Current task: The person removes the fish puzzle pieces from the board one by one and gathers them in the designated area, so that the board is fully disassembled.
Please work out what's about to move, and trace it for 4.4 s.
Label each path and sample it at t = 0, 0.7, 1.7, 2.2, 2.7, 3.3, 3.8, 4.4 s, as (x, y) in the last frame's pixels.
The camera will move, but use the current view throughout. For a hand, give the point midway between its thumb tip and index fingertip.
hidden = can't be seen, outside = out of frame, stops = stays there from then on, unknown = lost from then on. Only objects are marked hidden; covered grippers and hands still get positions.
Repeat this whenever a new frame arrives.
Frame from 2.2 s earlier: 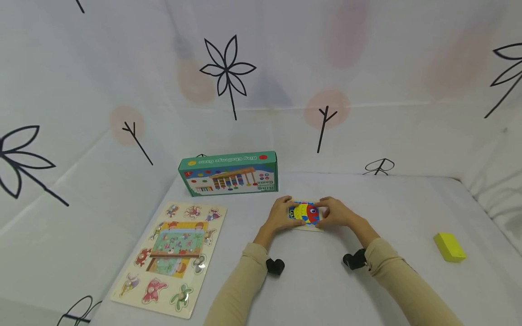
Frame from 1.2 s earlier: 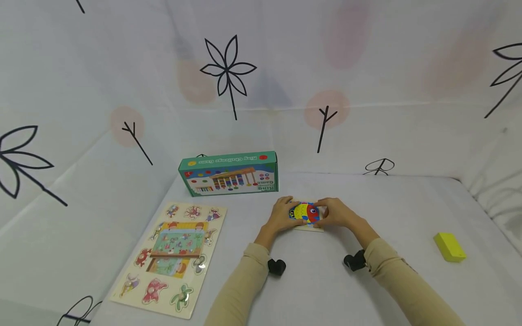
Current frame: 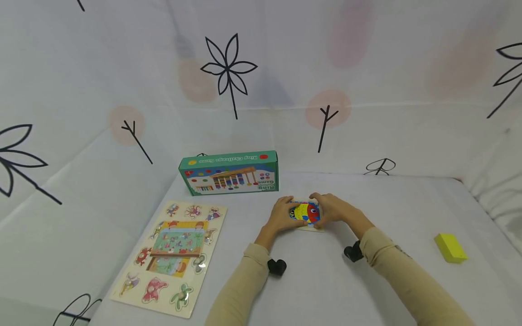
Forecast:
right hand: (319, 213) (321, 218) (320, 219) (320, 218) (321, 221) stops

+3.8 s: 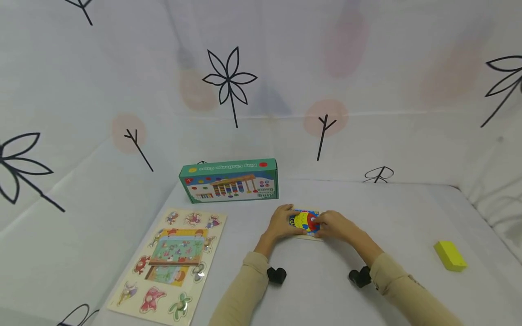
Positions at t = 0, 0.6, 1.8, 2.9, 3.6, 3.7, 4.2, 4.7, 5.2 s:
red and light blue corner puzzle piece: (315, 229) (315, 229) (362, 233) hidden (368, 240) stops
right hand: (322, 231) (323, 230) (370, 233) (361, 227) (320, 221) stops

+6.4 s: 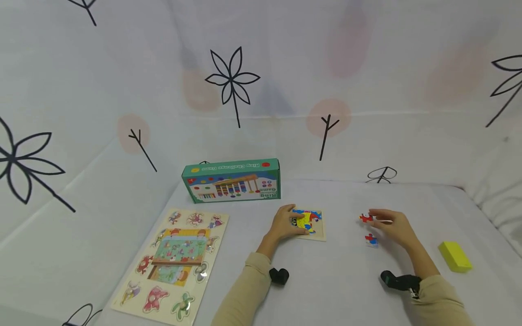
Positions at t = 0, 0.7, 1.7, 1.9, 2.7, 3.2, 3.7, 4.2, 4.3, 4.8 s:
red fish-face puzzle piece: (366, 218) (369, 226) stops
right hand: (378, 217) (381, 226) (380, 219) (367, 213) (325, 214) stops

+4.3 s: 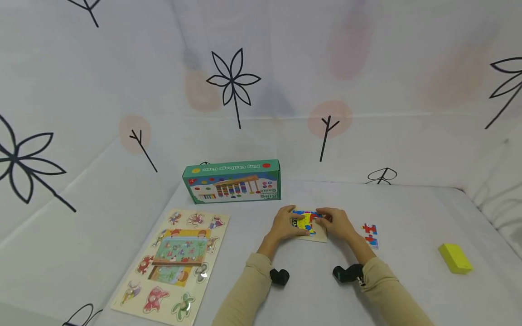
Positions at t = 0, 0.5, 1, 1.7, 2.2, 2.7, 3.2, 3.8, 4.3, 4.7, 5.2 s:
dark blue and red corner puzzle piece: (316, 215) (316, 213) (327, 213) (369, 213) (368, 215) stops
right hand: (324, 216) (324, 213) (336, 210) (378, 209) (377, 212) (376, 214) (377, 212) (337, 219) (316, 232) (317, 231) (321, 232)

